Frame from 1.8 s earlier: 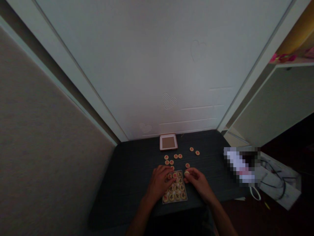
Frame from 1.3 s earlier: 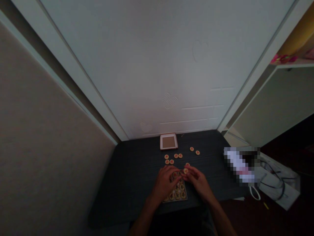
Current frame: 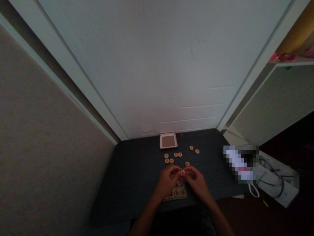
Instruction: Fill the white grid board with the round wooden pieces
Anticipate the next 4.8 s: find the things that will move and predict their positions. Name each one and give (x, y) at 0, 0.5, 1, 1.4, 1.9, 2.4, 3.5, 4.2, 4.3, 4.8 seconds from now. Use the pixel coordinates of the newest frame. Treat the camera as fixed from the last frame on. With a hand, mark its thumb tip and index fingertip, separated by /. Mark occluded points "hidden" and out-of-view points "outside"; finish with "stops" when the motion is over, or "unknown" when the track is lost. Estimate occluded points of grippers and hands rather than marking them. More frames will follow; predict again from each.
left hand: (181, 172)/(183, 172) (184, 177)/(185, 172) (175, 176)/(177, 170) (175, 176)/(178, 174) (175, 176)/(177, 173) (175, 176)/(177, 174) (170, 179)/(173, 173) stops
right hand: (184, 174)/(183, 171) (184, 173)/(184, 172) (182, 172)/(183, 173) (180, 171)/(182, 172) (181, 172)/(180, 172) (181, 176)/(178, 173) (180, 178)/(178, 174) (181, 175)/(179, 171) (180, 176)/(179, 171) (177, 176)/(176, 172)

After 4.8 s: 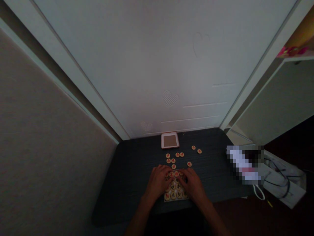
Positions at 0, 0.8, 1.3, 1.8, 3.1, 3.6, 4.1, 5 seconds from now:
left hand: (173, 178)/(174, 173) (172, 178)/(174, 173) (173, 178)/(174, 173) (165, 168)/(167, 166) (164, 163)/(166, 162) (164, 163)/(166, 163) (162, 163)/(165, 163) (160, 162)/(162, 161)
right hand: (179, 177)/(177, 173) (178, 177)/(176, 173) (178, 177)/(176, 173) (189, 171)/(188, 166) (195, 160)/(194, 158) (177, 155)/(175, 154) (168, 156)/(166, 156) (172, 158)/(168, 152)

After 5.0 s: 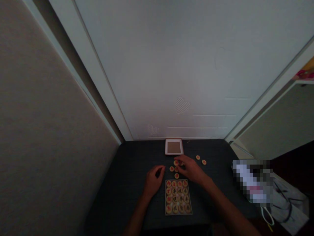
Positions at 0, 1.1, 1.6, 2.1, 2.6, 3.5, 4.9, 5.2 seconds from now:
round wooden chess piece: (176, 163) (181, 191) (183, 195) (192, 187) (187, 191) (170, 181) (181, 193) (178, 194)
left hand: (164, 169)/(166, 169) (182, 191)/(181, 188) (183, 194)/(182, 195) (179, 194)/(179, 191) (188, 195)/(190, 186) (171, 181)/(169, 182) (169, 196)/(170, 192) (169, 197)/(170, 192)
right hand: (177, 167)/(174, 159) (184, 198)/(182, 189) (185, 198)/(182, 192) (195, 186)/(191, 183) (190, 190)/(186, 188) (195, 183)/(190, 184) (181, 196)/(179, 194) (178, 196)/(178, 197)

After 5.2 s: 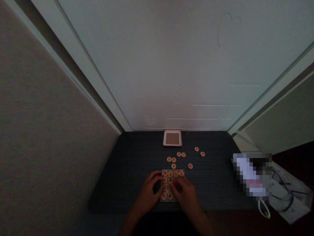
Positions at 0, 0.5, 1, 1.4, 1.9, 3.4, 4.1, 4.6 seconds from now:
left hand: (163, 186)/(166, 181) (163, 185)/(165, 181) (164, 187)/(168, 184) (164, 186)/(168, 184) (161, 184)/(166, 182) (171, 185)/(174, 184) (169, 181)/(171, 180) (176, 180)/(181, 179)
right hand: (173, 185)/(172, 186) (174, 187)/(171, 185) (173, 189)/(169, 185) (172, 187)/(169, 183) (173, 185)/(170, 181) (180, 184)/(176, 177) (182, 181)/(178, 177) (183, 181)/(180, 177)

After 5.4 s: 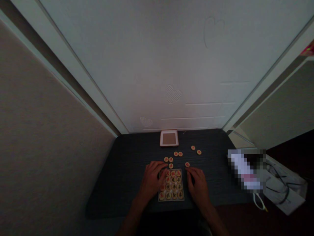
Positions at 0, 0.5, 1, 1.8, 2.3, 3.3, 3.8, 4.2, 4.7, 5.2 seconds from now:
round wooden chess piece: (171, 159) (171, 159) (171, 159) (171, 159) (172, 158) (171, 157) (172, 155) (177, 168) (180, 172) (181, 173)
left hand: (166, 170)/(169, 166) (164, 162)/(167, 158) (168, 161)/(169, 160) (172, 160)/(173, 160) (173, 160)/(174, 160) (173, 157)/(173, 158) (173, 158)/(175, 153) (180, 172)/(179, 166) (183, 176)/(182, 172) (180, 172)/(183, 170)
right hand: (189, 174)/(186, 169) (193, 171)/(192, 166) (193, 170)/(191, 166) (193, 170)/(191, 167) (194, 170)/(192, 166) (194, 169)/(192, 166) (195, 169)/(192, 167) (194, 173)/(190, 171) (185, 176)/(181, 173) (182, 178)/(181, 171)

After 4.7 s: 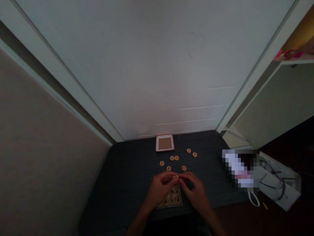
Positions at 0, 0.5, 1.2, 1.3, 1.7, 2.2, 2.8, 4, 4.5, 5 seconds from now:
round wooden chess piece: (176, 177) (177, 178) (177, 177) (177, 177) (180, 178) (186, 177) (172, 189) (166, 193) stops
left hand: (178, 180)/(178, 176) (176, 177)/(179, 174) (178, 181)/(179, 173) (178, 181)/(179, 173) (176, 183)/(177, 174) (156, 185)/(157, 181) (161, 192)/(157, 194) (161, 193)/(157, 197) stops
right hand: (180, 181)/(177, 178) (178, 182)/(177, 175) (179, 181)/(177, 176) (179, 180)/(177, 176) (179, 181)/(179, 176) (183, 180)/(184, 176) (171, 189)/(173, 190) (169, 195)/(166, 196) (169, 198)/(166, 197) (169, 198)/(166, 196)

